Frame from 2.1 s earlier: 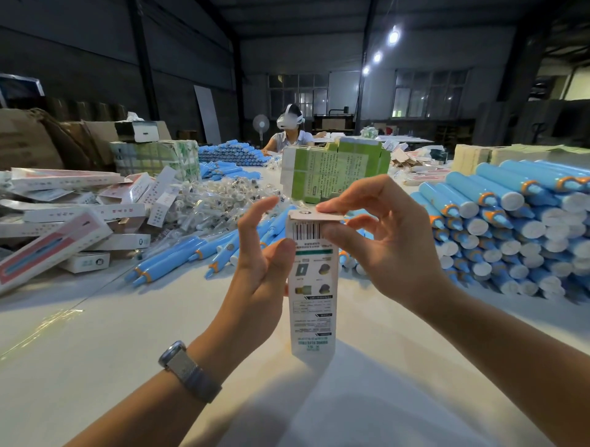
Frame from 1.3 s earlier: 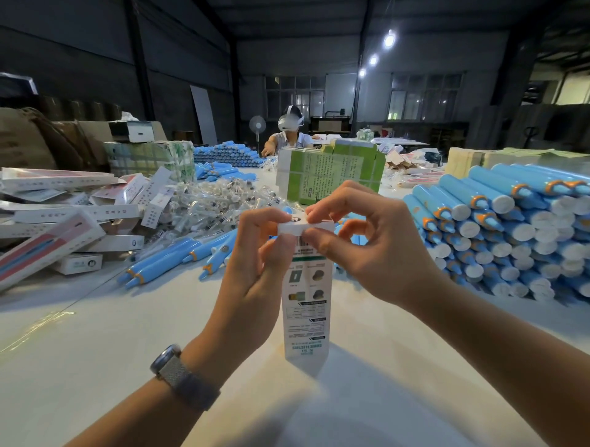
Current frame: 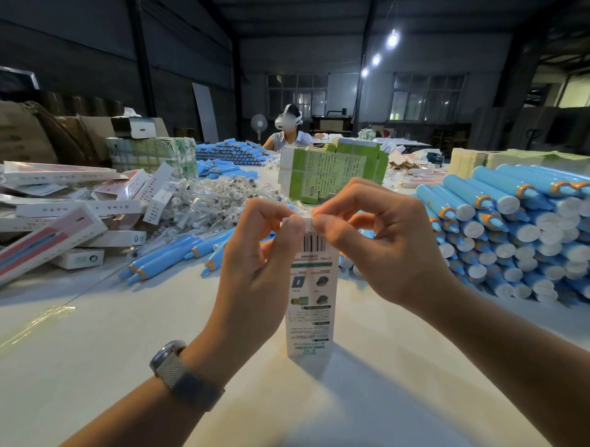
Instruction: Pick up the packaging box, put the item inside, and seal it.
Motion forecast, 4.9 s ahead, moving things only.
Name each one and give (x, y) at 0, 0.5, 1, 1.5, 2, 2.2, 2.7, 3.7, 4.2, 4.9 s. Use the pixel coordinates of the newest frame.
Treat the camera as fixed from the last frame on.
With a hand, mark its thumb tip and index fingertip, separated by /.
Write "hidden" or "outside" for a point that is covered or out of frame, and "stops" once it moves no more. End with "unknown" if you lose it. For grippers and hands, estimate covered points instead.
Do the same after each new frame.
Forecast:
left hand: (306, 216)/(298, 229) (291, 217)/(301, 226) (298, 224)/(308, 217) (297, 227)/(299, 220) (303, 229)/(298, 206) (307, 230)/(300, 207) (300, 232)/(304, 215) (274, 221)/(288, 212) (280, 221)/(291, 230) (292, 238)/(294, 223)
right hand: (315, 219)/(313, 225) (320, 215)/(315, 220) (320, 223)/(318, 227) (307, 222)/(311, 227) (309, 206)/(308, 224) (306, 209)/(309, 223) (309, 209)/(314, 223) (306, 216)/(317, 234) (309, 228)/(304, 227) (292, 253)/(304, 202)

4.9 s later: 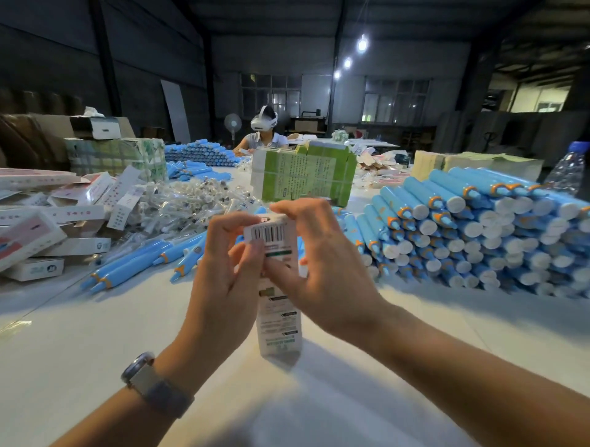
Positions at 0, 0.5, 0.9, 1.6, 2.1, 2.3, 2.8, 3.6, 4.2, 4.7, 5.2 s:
white and pink toothbrush box: (276, 286) hidden hidden outside hidden hidden hidden hidden hidden hidden hidden
white and pink toothbrush box: (20, 240) (20, 240) (20, 240) (20, 240) (20, 240) outside (83, 184) (239, 278) (247, 240) (241, 234) (227, 220)
blue electric toothbrush handle: hidden hidden hidden hidden hidden hidden hidden hidden hidden (275, 275) (293, 174)

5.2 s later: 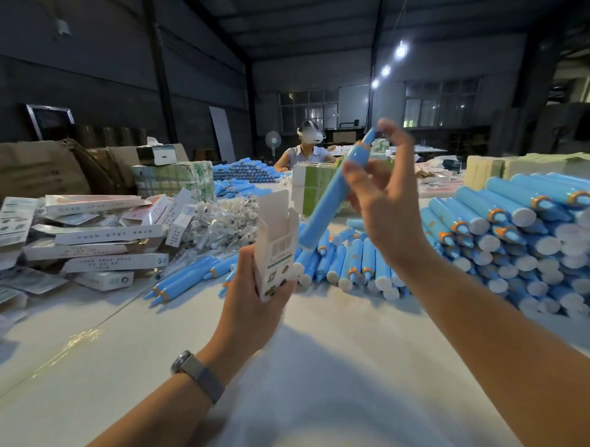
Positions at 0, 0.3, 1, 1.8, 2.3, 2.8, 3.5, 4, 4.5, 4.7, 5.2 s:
white and pink toothbrush box: (275, 256) (273, 263) (261, 264) (177, 255) (158, 250) (183, 246) (228, 254) (264, 261) (274, 264) (276, 268) (280, 284)
blue electric toothbrush handle: (335, 194) (320, 170) (276, 242) hidden hidden hidden hidden hidden hidden hidden hidden
brush head in clear wrapper: hidden hidden hidden hidden hidden (230, 205) (256, 218) (293, 221) (287, 236) hidden hidden
left hand: (290, 280)/(274, 258) (290, 279)/(271, 254) (279, 271)/(266, 260) (205, 252)/(188, 247) (191, 248)/(170, 243) (211, 250)/(192, 248) (253, 258)/(234, 258) (286, 268)/(273, 262) (297, 274)/(287, 260) (299, 275)/(286, 259) (279, 261)/(281, 249)
right hand: (347, 162)/(368, 131) (329, 147)/(362, 97) (279, 240)/(284, 225) (211, 250)/(212, 252) (199, 245)/(201, 245) (240, 201)/(237, 201) (274, 223)/(277, 220) (278, 228)/(294, 203) (288, 239)/(287, 235) (290, 237)/(287, 222) (288, 238)/(285, 208)

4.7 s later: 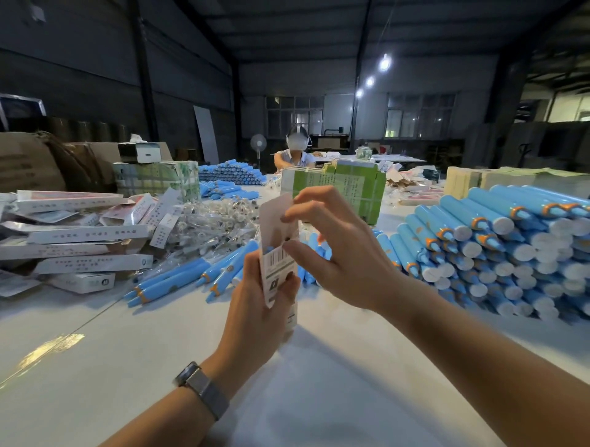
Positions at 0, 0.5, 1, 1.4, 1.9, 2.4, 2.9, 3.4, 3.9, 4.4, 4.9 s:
white and pink toothbrush box: (278, 269) (283, 284) (284, 292) (283, 295) (283, 300) (282, 298) (285, 302) (286, 303) (290, 306) stops
left hand: (293, 277)/(282, 261) (276, 262)/(277, 250) (282, 264)/(268, 223) (281, 262)/(282, 231) (280, 263)/(278, 237) (258, 246)/(261, 223) (259, 246)/(279, 236) (263, 248)/(283, 238) (274, 254)/(283, 234) (275, 254)/(279, 227) (281, 257)/(282, 229)
right hand: (288, 239)/(284, 224) (286, 240)/(283, 210) (286, 242)/(294, 215) (287, 248)/(291, 218) (285, 250)/(289, 240) (288, 249)/(289, 212) (296, 228)/(294, 247) (290, 244)/(286, 242) (286, 247)/(284, 240) (286, 237)/(289, 241) (291, 240)/(300, 247)

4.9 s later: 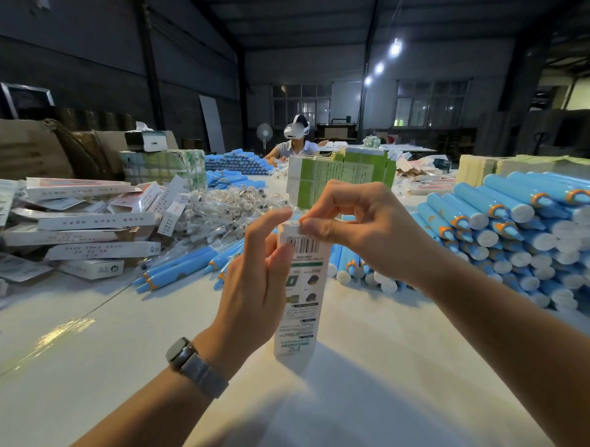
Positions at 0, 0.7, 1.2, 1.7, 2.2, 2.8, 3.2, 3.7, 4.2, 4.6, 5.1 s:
white and pink toothbrush box: (102, 251) (102, 251) (102, 251) (102, 251) (102, 251) (102, 251) (102, 251) (109, 247) (219, 173) (293, 216) (294, 250)
left hand: (291, 242)/(291, 214) (273, 238)/(277, 224) (266, 240)/(284, 215) unknown
right hand: (301, 226)/(310, 232) (297, 235)/(284, 221) (281, 272)/(287, 200) unknown

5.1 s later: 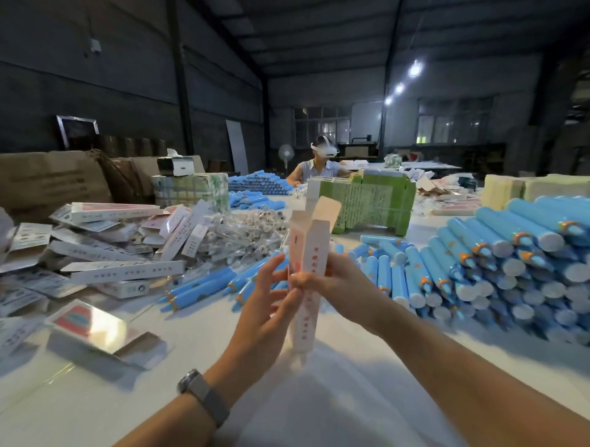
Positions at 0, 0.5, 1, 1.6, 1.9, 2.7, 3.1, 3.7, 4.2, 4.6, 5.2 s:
white and pink toothbrush box: (307, 277) (287, 289) (281, 281) (269, 275) (276, 281) (273, 278) (242, 264) (193, 257) (215, 259) (240, 265) (270, 270)
blue electric toothbrush handle: hidden (361, 287) (364, 284) (338, 228) (327, 208) (284, 256) hidden hidden hidden hidden hidden
brush head in clear wrapper: hidden hidden hidden hidden hidden hidden hidden hidden (271, 198) (262, 238) (274, 254)
left hand: (304, 290)/(291, 254) (309, 304)/(277, 276) (301, 299)/(282, 274) (282, 294)/(263, 282) (288, 300)/(268, 284) (283, 290)/(270, 282) (255, 270)/(235, 268) (214, 261)/(197, 258) (234, 262)/(216, 251) (257, 272)/(241, 262) (288, 286)/(269, 278)
right hand: (294, 279)/(290, 270) (348, 284)/(327, 264) (362, 294)/(353, 291) (353, 176)/(350, 163) (352, 161)/(369, 139) (291, 249)/(295, 248) (282, 218)/(276, 214) (236, 249)/(233, 251) (288, 192)/(287, 177) (282, 228)/(276, 218) (280, 257)/(275, 243)

